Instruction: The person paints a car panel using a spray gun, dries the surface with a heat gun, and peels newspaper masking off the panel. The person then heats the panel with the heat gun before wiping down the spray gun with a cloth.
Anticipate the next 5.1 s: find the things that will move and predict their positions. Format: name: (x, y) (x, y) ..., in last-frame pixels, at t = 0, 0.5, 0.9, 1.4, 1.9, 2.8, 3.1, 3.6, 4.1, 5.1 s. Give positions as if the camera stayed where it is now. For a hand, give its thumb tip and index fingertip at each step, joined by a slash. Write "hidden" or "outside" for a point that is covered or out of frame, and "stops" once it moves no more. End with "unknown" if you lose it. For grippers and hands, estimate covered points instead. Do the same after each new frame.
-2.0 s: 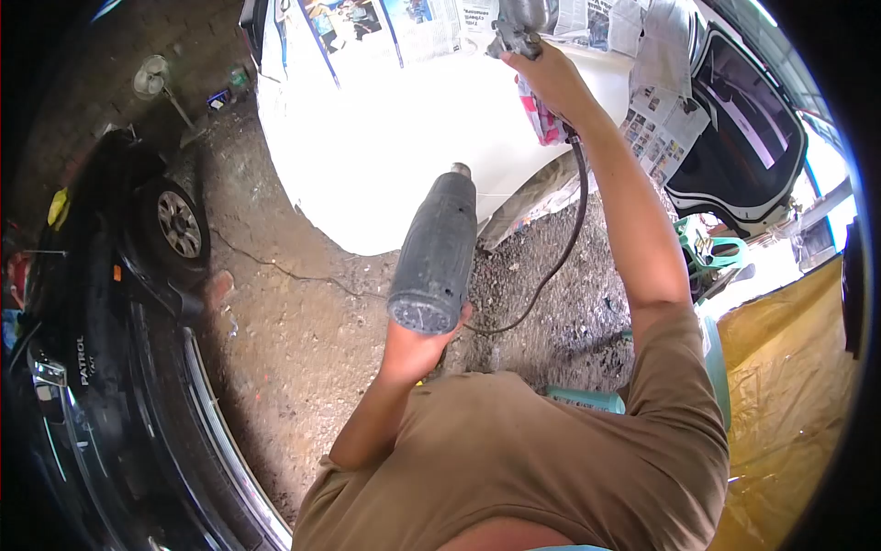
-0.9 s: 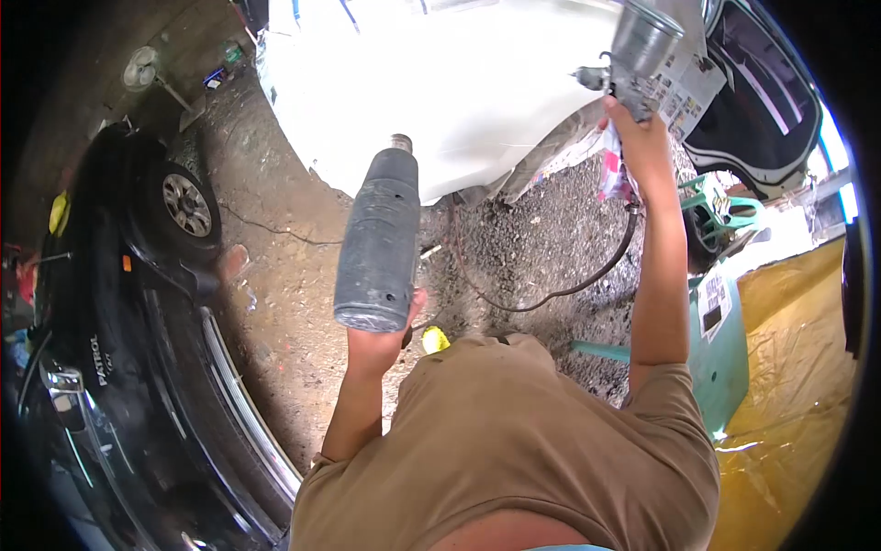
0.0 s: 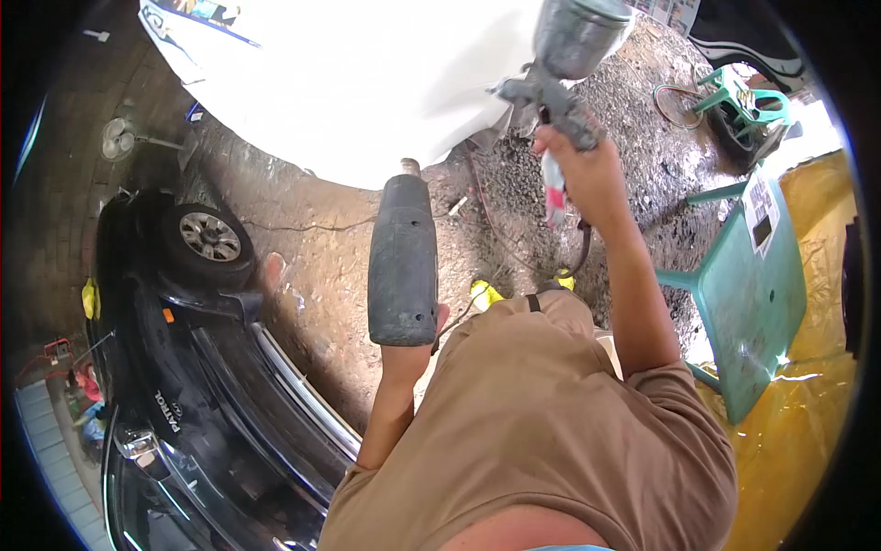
dark grey heat gun: (403, 256) (424, 154) (459, 149) (536, 208) (559, 226) (548, 251) (537, 265) (501, 257) (367, 300) (287, 327)
metal spray gun with paint cup: (553, 91) (631, 110) (557, 133) (638, 96) (588, 124) (597, 98) (549, 124) (577, 141) (495, 163) (383, 376)
left hand: (440, 310)/(429, 298) (473, 228)/(455, 196) (503, 212)/(486, 187) (578, 254)/(555, 236) (596, 271)/(575, 248) (591, 291)/(565, 275) (582, 291)/(576, 294) (546, 291)/(528, 281) (393, 340)/(386, 328) (301, 364)/(299, 354)
right hand: (541, 132)/(545, 131) (606, 129)/(619, 124) (556, 165)/(557, 145) (631, 118)/(634, 113) (596, 150)/(591, 132) (591, 117)/(598, 110) (553, 151)/(548, 131) (579, 173)/(574, 143) (480, 197)/(495, 173) (365, 399)/(388, 379)

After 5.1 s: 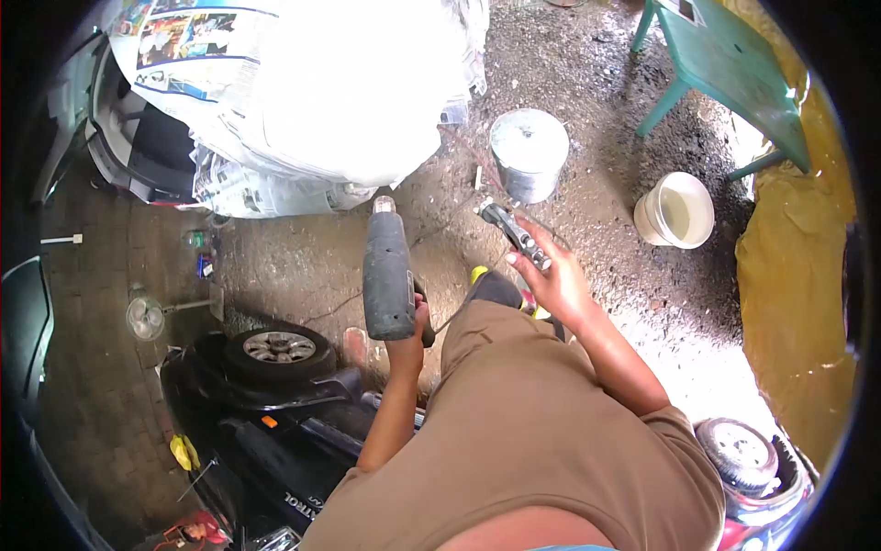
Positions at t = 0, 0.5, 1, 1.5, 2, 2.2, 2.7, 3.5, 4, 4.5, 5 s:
dark grey heat gun: (388, 271) (327, 277) (297, 275) (296, 276) (296, 281) (296, 280) (296, 288) (300, 286) (315, 271) (292, 240) (272, 241)
metal spray gun with paint cup: (512, 218) (395, 230) (312, 241) (338, 237) (301, 241) (298, 240) (242, 223) (356, 218) (399, 249) (325, 251) (293, 238)
left hand: (424, 306)/(416, 298) (350, 316)/(344, 304) (306, 310)/(301, 300) (303, 313)/(299, 301) (303, 319)/(300, 306) (304, 320)/(300, 305) (302, 327)/(298, 310) (311, 327)/(307, 319) (315, 310)/(316, 300) (282, 273)/(288, 264) (262, 268)/(269, 260)
right hand: (512, 259)/(519, 222) (385, 267)/(402, 234) (304, 268)/(317, 243) (324, 262)/(343, 245) (291, 272)/(312, 252) (288, 269)/(308, 249) (240, 253)/(259, 231) (341, 244)/(362, 231) (385, 273)/(400, 254) (312, 262)/(327, 256) (280, 247)/(294, 244)

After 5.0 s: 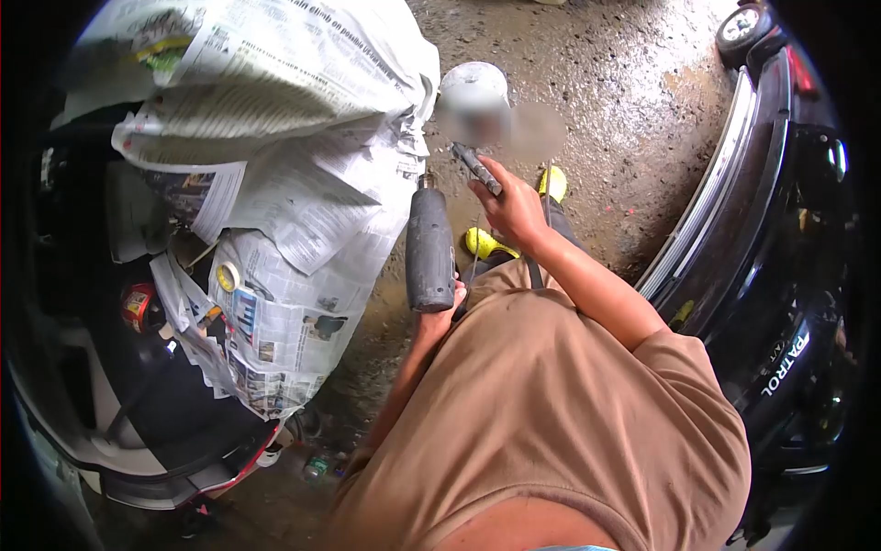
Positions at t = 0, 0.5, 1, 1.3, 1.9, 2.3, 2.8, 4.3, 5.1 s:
dark grey heat gun: (429, 248) (418, 255) (424, 247) (425, 245) (436, 240) (443, 231) (442, 224) (494, 182) (531, 185)
metal spray gun with paint cup: (475, 152) (449, 150) (500, 171) (499, 166) (524, 161) (511, 141) (538, 151) (525, 85) (556, 55)
left hand: (462, 289)/(454, 273) (447, 303)/(439, 284) (449, 296)/(444, 277) (451, 294)/(446, 275) (456, 289)/(452, 270) (465, 276)/(460, 259) (466, 264)/(461, 252) (523, 204)/(514, 190) (561, 218)/(548, 207)
right hand: (473, 186)/(482, 161) (450, 185)/(459, 158) (499, 201)/(509, 170) (489, 201)/(502, 170) (518, 184)/(524, 170) (506, 155)/(511, 152) (535, 167)/(526, 171) (534, 97)/(527, 98) (576, 67)/(565, 68)

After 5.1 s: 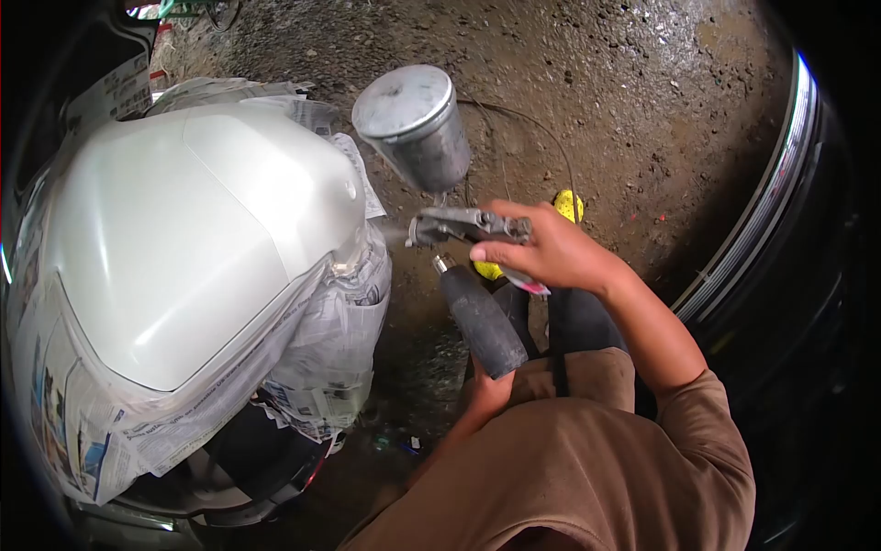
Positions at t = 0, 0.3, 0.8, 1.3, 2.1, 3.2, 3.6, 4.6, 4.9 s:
dark grey heat gun: (480, 318) (478, 319) (475, 334) (462, 338) (386, 216) (476, 181) (474, 196) (496, 193) (490, 184)
metal spray gun with paint cup: (449, 214) (443, 163) (426, 169) (409, 120) hidden (381, 71) (413, 126) (386, 108) (385, 98)
left hand: (510, 364)/(497, 350) (516, 363)/(490, 344) (521, 374)/(492, 353) (526, 379)/(493, 359) (466, 222)/(435, 207) (508, 173)/(490, 188) (499, 177)/(489, 198) (526, 179)/(516, 189) (517, 171)/(507, 180)
right hand: (478, 257)/(478, 219) (460, 200)/(461, 182) (447, 217)/(454, 183) (430, 166)/(439, 153) unknown

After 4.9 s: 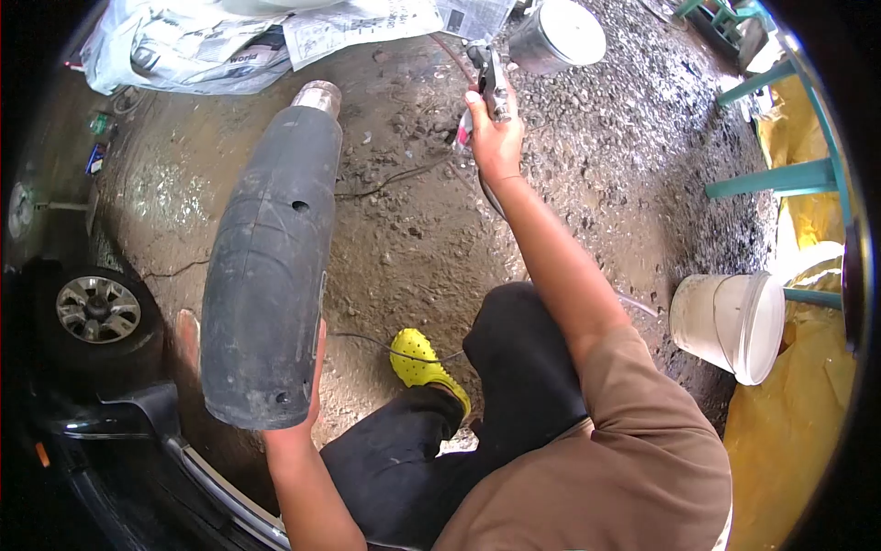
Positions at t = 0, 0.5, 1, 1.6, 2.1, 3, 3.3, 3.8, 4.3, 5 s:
dark grey heat gun: (273, 262) (348, 230) (351, 254) (338, 247) (358, 242) (400, 224) (496, 222) (538, 226) (529, 207) (526, 178)
metal spray gun with paint cup: (501, 72) (519, 70) (538, 33) (494, 113) (598, 33) (654, 55) (687, 1) (722, 7) (758, 63) outside
left hand: (304, 322)/(283, 301) (362, 322)/(337, 284) (363, 335)/(342, 301) (373, 306)/(350, 296) (379, 320)/(356, 289) (420, 318)/(399, 273) (489, 341)/(471, 272) (542, 330)/(536, 257) (534, 321)/(526, 249) (558, 307)/(526, 244)
right hand: (468, 96)/(489, 75) (486, 90)/(507, 72) (508, 46)/(531, 45) (484, 158)/(499, 116) (574, 47)/(574, 45) (664, 129)/(633, 90) (675, 17)/(666, 10) (721, 33)/(699, 23) (770, 121)/(727, 74) (724, 23)/(709, 24)

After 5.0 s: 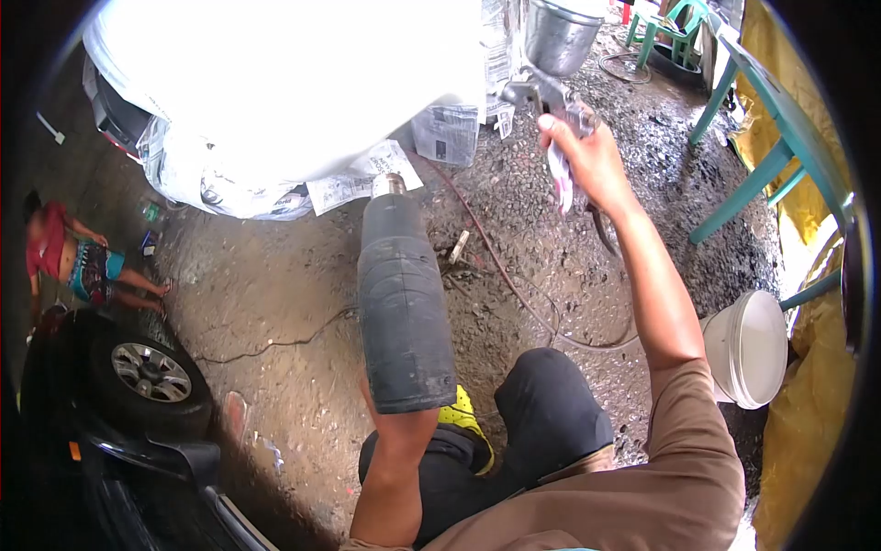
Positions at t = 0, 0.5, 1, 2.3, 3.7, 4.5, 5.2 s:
dark grey heat gun: (403, 296) (428, 309) (419, 312) (445, 283) (612, 30) (631, 88) (656, 60)
metal spray gun with paint cup: (551, 91) (568, 51) (522, 142) (594, 40) outside outside outside
left hand: (435, 357)/(404, 326) (446, 371)/(424, 334) (451, 372)/(429, 341) (413, 318)/(443, 302) (689, 57)/(656, 42) (748, 139)/(721, 122) (795, 133)/(775, 120)
right hand: (542, 124)/(547, 125) (549, 71)/(555, 86) (532, 192)/(526, 173) (573, 56)/(577, 80) outside outside outside

